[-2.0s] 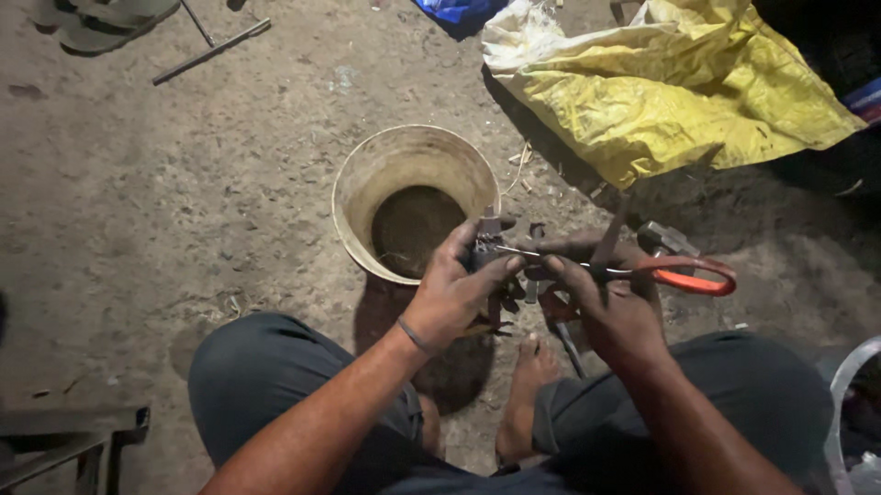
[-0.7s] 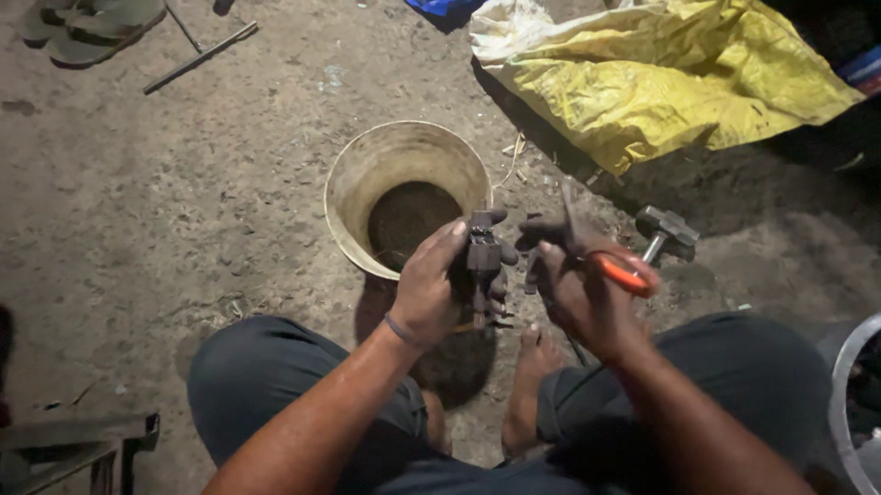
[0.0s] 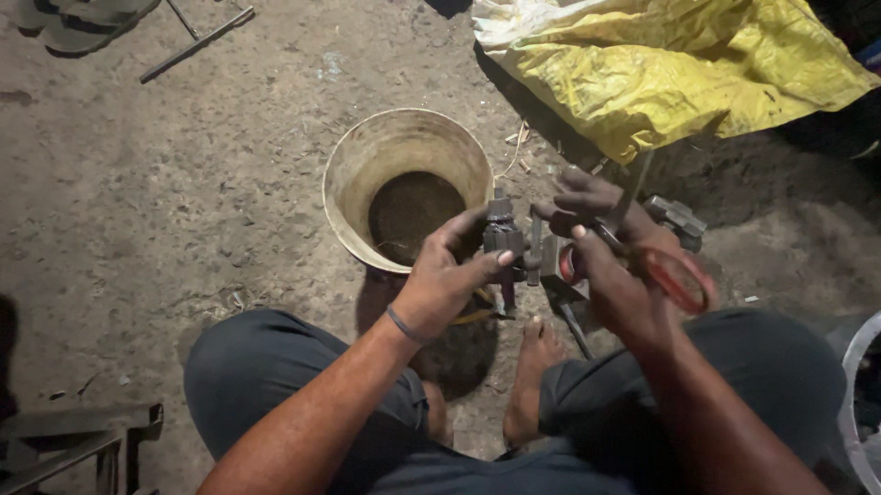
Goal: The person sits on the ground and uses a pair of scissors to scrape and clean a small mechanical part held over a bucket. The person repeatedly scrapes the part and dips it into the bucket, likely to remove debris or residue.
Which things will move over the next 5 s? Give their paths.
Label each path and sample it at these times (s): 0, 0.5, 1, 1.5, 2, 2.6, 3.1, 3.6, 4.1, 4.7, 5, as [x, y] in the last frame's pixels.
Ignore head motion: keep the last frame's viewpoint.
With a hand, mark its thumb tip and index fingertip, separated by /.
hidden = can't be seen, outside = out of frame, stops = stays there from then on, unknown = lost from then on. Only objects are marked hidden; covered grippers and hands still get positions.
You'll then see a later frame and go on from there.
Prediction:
orange-handled scissors: [619, 247] [611, 264] [640, 246] [577, 236] [550, 256] [556, 254] [608, 282] [615, 256] [754, 231] [621, 260] [613, 274]
small dark metal mechanical part: [502, 242] [496, 244] [483, 237] [502, 243] [511, 256] [512, 250] [490, 240] [469, 228] [478, 230] [497, 233] [498, 242]
left hand: [507, 261]/[504, 216] [509, 263]/[502, 213] [503, 261]/[493, 205] [510, 267]/[508, 218] [519, 278]/[510, 224] [523, 273]/[511, 221] [495, 249]/[494, 199] [498, 235]/[480, 203] [486, 246]/[497, 210] [493, 251]/[510, 209] [506, 253]/[510, 212]
right hand: [583, 237]/[565, 202] [558, 256]/[547, 243] [589, 223]/[578, 203] [545, 233]/[540, 220] [537, 249]/[545, 241] [550, 240]/[557, 245] [593, 223]/[595, 191] [604, 224]/[576, 224] [663, 204]/[624, 184] [545, 251]/[545, 240] [547, 257]/[543, 242]

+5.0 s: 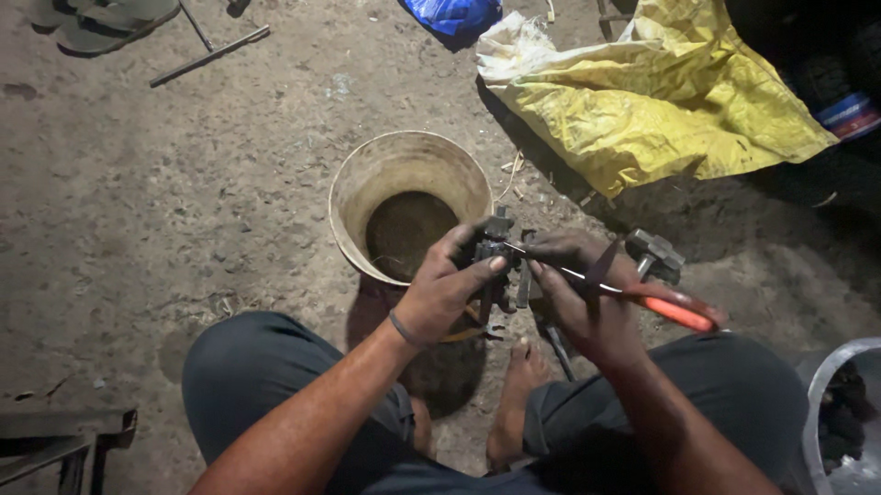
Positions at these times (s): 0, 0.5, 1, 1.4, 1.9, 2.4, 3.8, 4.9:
orange-handled scissors: [603, 287] [623, 256] [600, 270] [586, 265] [582, 264] [579, 266] [572, 255] [546, 239]
small dark metal mechanical part: [494, 252] [490, 261] [491, 262] [486, 264] [478, 265] [482, 262] [486, 259] [468, 233]
left hand: [502, 263]/[507, 224] [512, 279]/[497, 235] [516, 279]/[512, 230] [512, 280]/[512, 240] [508, 272]/[495, 241] [505, 280]/[509, 247] [495, 268]/[501, 231] [475, 243]/[477, 206]
right hand: [541, 268]/[538, 253] [561, 233]/[559, 225] [560, 251]/[547, 258] [555, 241]/[533, 248] [558, 239]/[534, 249] [555, 245]/[528, 256] [545, 249]/[529, 269] [551, 250]/[544, 244]

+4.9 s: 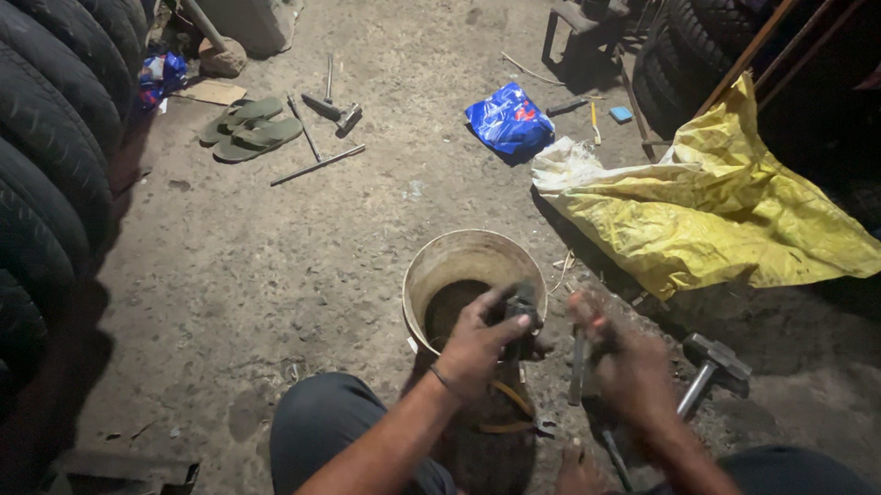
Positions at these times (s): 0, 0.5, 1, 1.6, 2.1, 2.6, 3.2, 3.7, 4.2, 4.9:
orange-handled scissors: [589, 327] [662, 366] [560, 342] [672, 336] [588, 333] [636, 317] [556, 342] [624, 313] [546, 343] [587, 345]
small dark metal mechanical part: [519, 315] [526, 338] [514, 303] [538, 341] [520, 309] [526, 339] [513, 303] [532, 348] [502, 307] [525, 333]
left hand: [525, 323]/[527, 292] [552, 358]/[517, 315] [523, 307]/[523, 285] [543, 363]/[536, 329] [533, 325]/[522, 281] [548, 352]/[540, 329] [520, 311]/[511, 286] [556, 370]/[562, 332] [528, 313]/[511, 280] [545, 343]/[546, 315]
right hand: [594, 337]/[587, 332] [621, 342]/[616, 334] [578, 361]/[567, 338] [630, 314]/[625, 307] [579, 348]/[580, 309] [611, 305]/[594, 305] [565, 357]/[551, 320] [603, 308]/[598, 311] [550, 362]/[541, 335] [565, 329]/[569, 300]

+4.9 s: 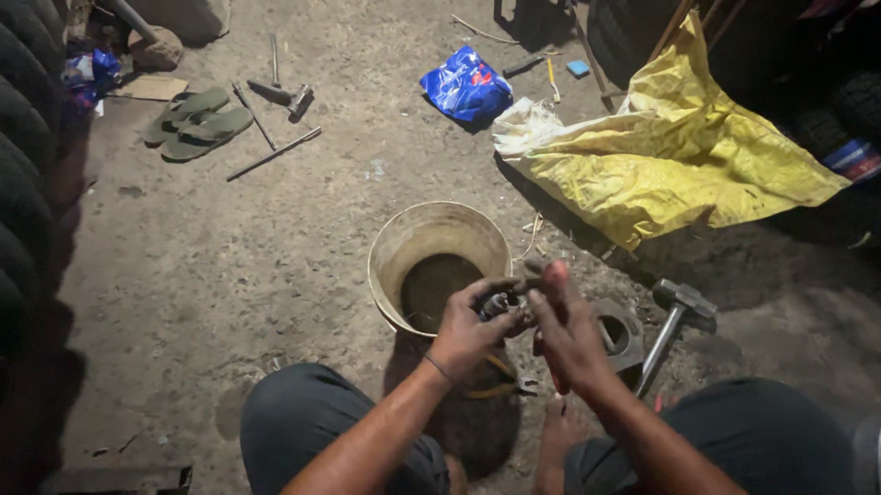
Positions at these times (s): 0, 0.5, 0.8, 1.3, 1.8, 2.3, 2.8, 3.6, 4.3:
orange-handled scissors: [557, 309] [553, 323] [540, 306] [509, 339] [554, 325] [627, 294] [633, 303] [629, 293] [609, 311]
small dark metal mechanical part: [498, 305] [492, 299] [505, 300] [482, 294] [495, 302] [452, 279] [505, 301] [518, 316] [509, 316]
left hand: [518, 313]/[517, 284] [513, 302]/[511, 284] [506, 315]/[502, 274] [495, 300]/[491, 292] [502, 304]/[492, 291] [477, 281]/[454, 264] [521, 316]/[532, 276] [522, 343]/[534, 288] [529, 339]/[525, 285]
right hand: [534, 296]/[537, 267] [550, 284]/[529, 275] [522, 306]/[520, 293] [505, 337]/[502, 301] [533, 307]/[532, 299] [612, 283]/[595, 284] [567, 303]/[562, 297] [568, 298]/[575, 290] [556, 312]/[566, 304]

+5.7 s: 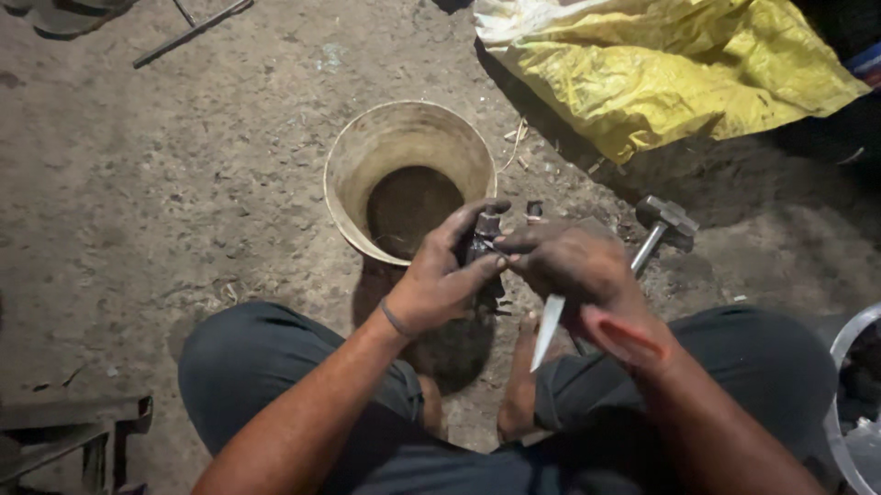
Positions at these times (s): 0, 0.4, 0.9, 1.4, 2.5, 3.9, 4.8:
orange-handled scissors: [575, 296] [609, 270] [606, 246] [609, 248] [617, 249] [596, 257] [597, 251]
left hand: [499, 264]/[504, 205] [504, 272]/[511, 204] [513, 272]/[507, 221] [507, 271]/[507, 226] [505, 266]/[518, 221] [518, 274]/[504, 224] [519, 270]/[499, 227]
right hand: [522, 255]/[522, 252] [543, 257]/[548, 249] [551, 248]/[551, 242] [555, 245]/[556, 241] [564, 244]/[563, 238] [541, 246]/[541, 229] [552, 237]/[549, 225]

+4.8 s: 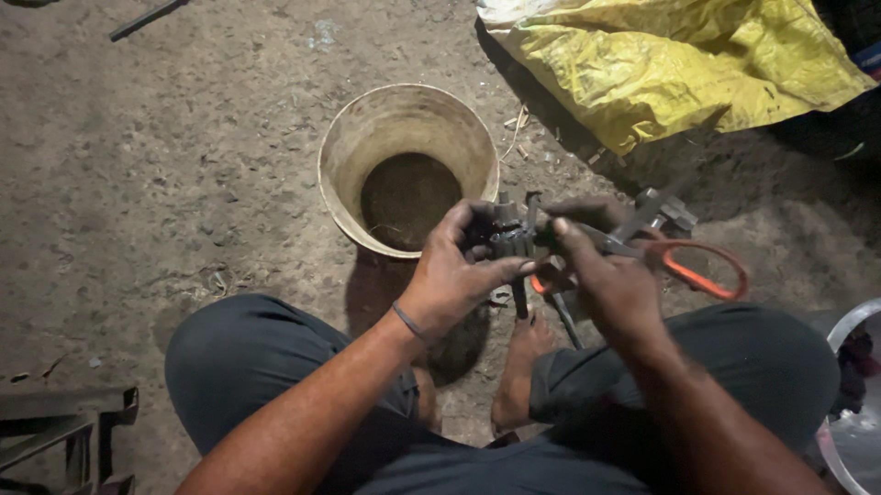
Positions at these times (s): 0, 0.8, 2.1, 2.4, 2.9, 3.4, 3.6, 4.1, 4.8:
orange-handled scissors: [610, 246] [613, 245] [536, 234] [539, 249] [566, 226] [647, 207] [656, 198] [651, 247] [649, 210]
small dark metal mechanical part: [509, 239] [501, 237] [496, 236] [500, 228] [456, 206] [500, 227] [516, 233] [503, 226] [512, 251]
left hand: [527, 263]/[508, 217] [526, 266]/[499, 208] [504, 249]/[503, 210] [504, 244]/[499, 203] [465, 190]/[469, 180] [512, 245]/[512, 202] [525, 261]/[526, 205] [515, 238]/[516, 197] [505, 238]/[525, 223]
right hand: [563, 229]/[560, 216] [573, 236]/[564, 230] [519, 233]/[540, 239] [523, 239]/[541, 243] [541, 244]/[553, 246] [598, 203]/[601, 207] [608, 189]/[612, 191] [615, 213]/[628, 207] [596, 218]/[604, 196]

